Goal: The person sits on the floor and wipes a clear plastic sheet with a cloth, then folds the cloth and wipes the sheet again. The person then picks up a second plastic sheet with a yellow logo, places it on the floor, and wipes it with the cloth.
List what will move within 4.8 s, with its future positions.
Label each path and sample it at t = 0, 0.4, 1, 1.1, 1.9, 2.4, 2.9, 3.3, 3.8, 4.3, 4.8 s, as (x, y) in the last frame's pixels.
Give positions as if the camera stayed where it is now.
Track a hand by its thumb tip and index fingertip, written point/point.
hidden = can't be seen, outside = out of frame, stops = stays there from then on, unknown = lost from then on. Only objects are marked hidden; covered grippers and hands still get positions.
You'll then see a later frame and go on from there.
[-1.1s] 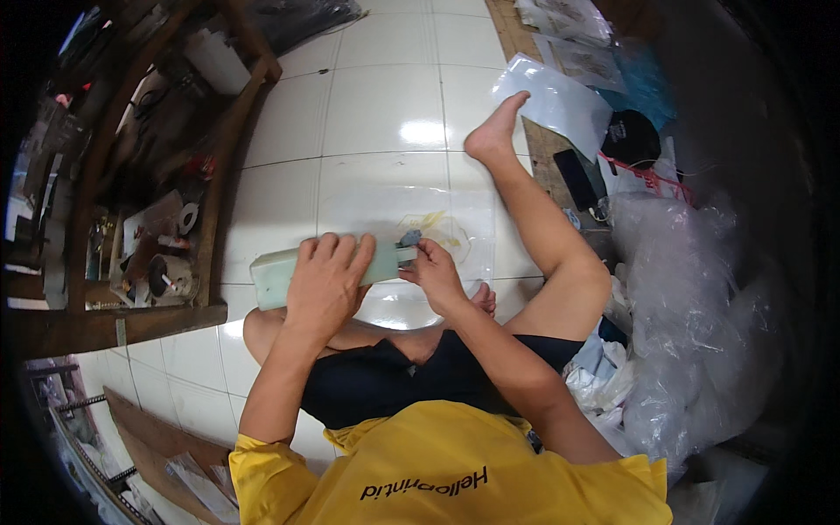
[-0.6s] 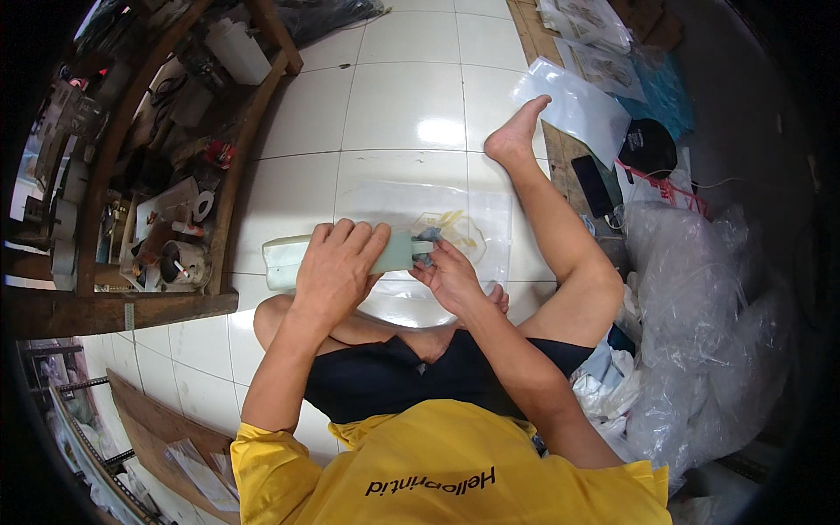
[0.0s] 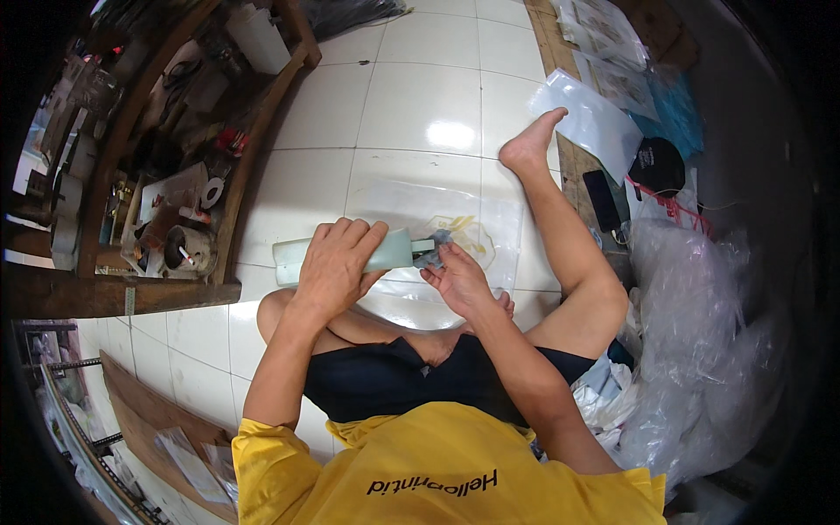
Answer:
pale green plastic jerrycan: (346, 256) (333, 215) (286, 209) stops
small blue-grey cloth: (437, 245) (451, 232) (431, 263) (431, 264) (431, 213) (426, 216) (430, 214) (434, 209) (436, 213) (443, 207) (444, 208)
left hand: (378, 269)/(384, 227) (327, 237)/(304, 204) (289, 232)/(262, 220) (319, 253)/(295, 242) (438, 328)/(430, 292) stops
right hand: (441, 246)/(435, 241) (454, 231)/(451, 227) (440, 267)/(437, 259) (438, 269)/(435, 262) (439, 222)/(437, 220) (433, 223)/(434, 222) (437, 222)/(436, 220) (444, 221)/(441, 218) (445, 225)/(442, 221) (453, 216)/(449, 212) (453, 218)/(449, 212)

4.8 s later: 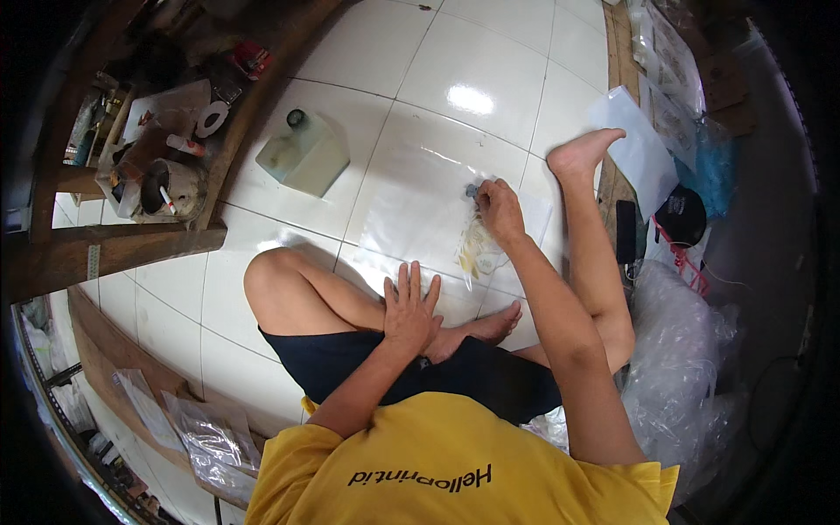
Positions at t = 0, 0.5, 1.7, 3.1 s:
small blue-grey cloth: (472, 192) (475, 188) (458, 218) (465, 250)
left hand: (439, 318)/(436, 276) (440, 318)/(435, 276) (440, 319)/(437, 276) (453, 305)/(446, 270)
right hand: (480, 205)/(476, 197) (483, 199)/(482, 196) (467, 233)/(465, 229) (470, 256)/(472, 251)

